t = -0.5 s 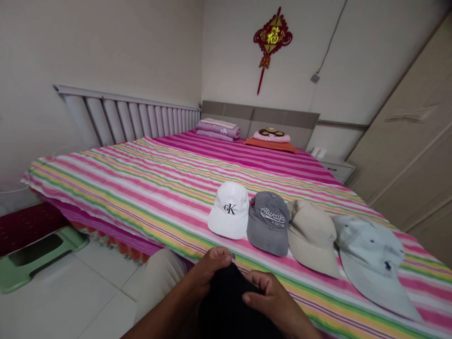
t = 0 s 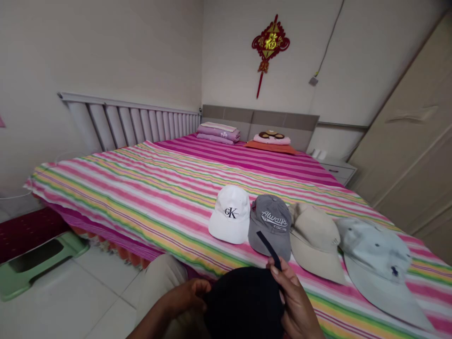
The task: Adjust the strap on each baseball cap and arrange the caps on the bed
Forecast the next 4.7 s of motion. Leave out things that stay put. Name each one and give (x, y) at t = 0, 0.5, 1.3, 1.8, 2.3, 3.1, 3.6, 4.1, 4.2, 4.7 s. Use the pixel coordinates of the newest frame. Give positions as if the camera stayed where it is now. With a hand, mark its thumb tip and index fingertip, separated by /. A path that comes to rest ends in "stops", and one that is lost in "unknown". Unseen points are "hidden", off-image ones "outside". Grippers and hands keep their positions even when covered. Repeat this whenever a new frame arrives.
navy baseball cap: (244, 301) (182, 222) (189, 209) stops
white CK baseball cap: (231, 214) (231, 214) (231, 214) (232, 218) (247, 274) (264, 312) (266, 322) (261, 320) (259, 313) (255, 288)
left hand: (208, 311)/(211, 297) (165, 224)/(167, 212) (173, 203)/(171, 199) (198, 230)/(212, 232) (222, 252)/(226, 241) (248, 269)/(245, 268) (257, 281)/(250, 282) (250, 264)/(244, 268) (245, 264)/(243, 269) (204, 283)/(213, 271)
right hand: (270, 267)/(272, 259) (262, 255)/(248, 260) (242, 238)/(241, 243) (242, 245)/(243, 242) (277, 306)/(267, 282) (285, 275)/(275, 284) (267, 278)/(272, 293) (254, 307)/(255, 307) (260, 296)/(262, 303) (299, 260)/(296, 258)

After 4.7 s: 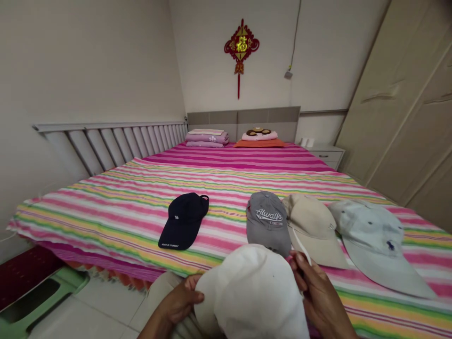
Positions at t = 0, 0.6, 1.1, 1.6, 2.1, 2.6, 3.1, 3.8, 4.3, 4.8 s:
white CK baseball cap: (254, 294) (185, 203) (181, 219) stops
gray Always baseball cap: (268, 220) (268, 220) (268, 220) (264, 222) (245, 268) (260, 307) (263, 332) (256, 336) (250, 337) (256, 337)
left hand: (205, 298)/(215, 282) (169, 216)/(170, 210) (164, 234)/(162, 234) unknown
right hand: (295, 255)/(293, 253) (286, 269)/(281, 269) (283, 258)/(285, 259) (273, 244)/(280, 247) (272, 313)/(265, 298) (281, 271)/(270, 273) (265, 281)/(266, 296) (262, 293)/(251, 280) (268, 289)/(258, 285) (263, 294)/(261, 306)

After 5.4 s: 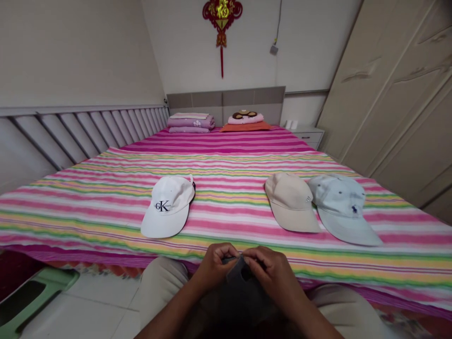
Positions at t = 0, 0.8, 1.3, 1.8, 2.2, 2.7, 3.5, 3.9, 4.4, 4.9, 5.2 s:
gray Always baseball cap: (239, 298) (240, 296) (234, 290) (232, 290) (236, 286) (235, 295) (247, 293) (243, 292) (251, 282) (222, 243) (170, 172)
left hand: (242, 259)/(238, 263) (244, 265)/(242, 269) (239, 262)/(234, 263) (239, 264)/(235, 265) (238, 262)/(233, 261) (242, 260)/(237, 265) (229, 250)/(228, 253) (224, 242)/(223, 246) (221, 304)/(228, 287) (198, 241)/(202, 238) (152, 175)/(150, 171)
right hand: (250, 256)/(245, 261) (249, 257)/(253, 267) (245, 261)/(234, 255) (249, 260)/(246, 267) (247, 252)/(246, 257) (249, 260)/(241, 258) (259, 247)/(264, 257) (251, 263)/(252, 263) (263, 243)/(259, 237) (285, 227)/(282, 228) (282, 234)/(278, 234)

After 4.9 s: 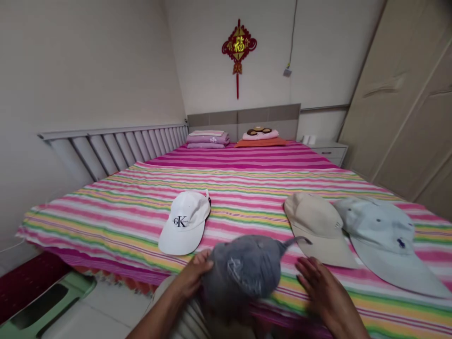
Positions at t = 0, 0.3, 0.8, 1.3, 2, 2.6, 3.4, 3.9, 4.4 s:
gray Always baseball cap: (244, 271) (191, 189) (182, 220) (185, 216) (186, 221) stops
beige baseball cap: (317, 227) (317, 227) (317, 227) (317, 227) (290, 229) (260, 299) (263, 335) stops
left hand: (215, 264)/(219, 259) (174, 191)/(173, 186) (166, 229)/(167, 225) (188, 237)/(168, 223) (227, 260)/(227, 246) (231, 265)/(238, 251) (252, 289)/(258, 285) (259, 291)/(255, 290) (263, 295)/(254, 290)
right hand: (312, 257)/(307, 257) (309, 266)/(303, 264) (305, 267)/(304, 266) (329, 264)/(334, 265) (297, 270)/(301, 263) (289, 311)/(294, 320) (272, 278)/(276, 293) (268, 283)/(273, 297) (265, 280)/(272, 294)

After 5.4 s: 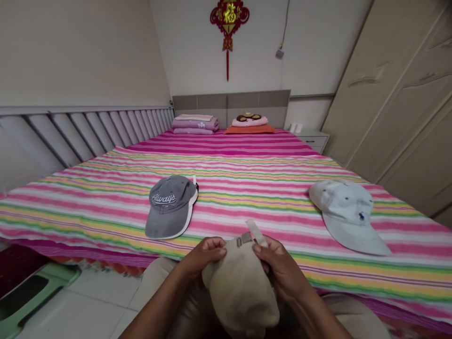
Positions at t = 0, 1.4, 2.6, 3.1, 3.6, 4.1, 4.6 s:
beige baseball cap: (240, 284) (233, 258) (258, 272) (257, 268) (233, 247) (169, 197) (166, 200)
left hand: (225, 252)/(225, 254) (181, 258)/(193, 256) (213, 262)/(222, 263) (208, 260)/(216, 260) (188, 247)/(194, 244) (149, 212)/(153, 203) (148, 219)/(149, 211)
right hand: (254, 245)/(253, 253) (272, 243)/(270, 228) unknown

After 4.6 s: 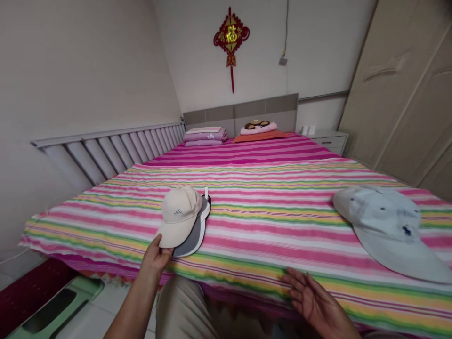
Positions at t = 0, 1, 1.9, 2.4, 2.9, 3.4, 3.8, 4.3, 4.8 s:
light blue baseball cap: (387, 229) (387, 229) (387, 229) (317, 230) (264, 284) (256, 322) (259, 330) (262, 334) (260, 334)
left hand: (163, 234)/(164, 226) (169, 245)/(162, 255) unknown
right hand: (301, 274)/(288, 268) (300, 275)/(287, 270) (404, 271)/(426, 276) (335, 271)/(334, 262) unknown

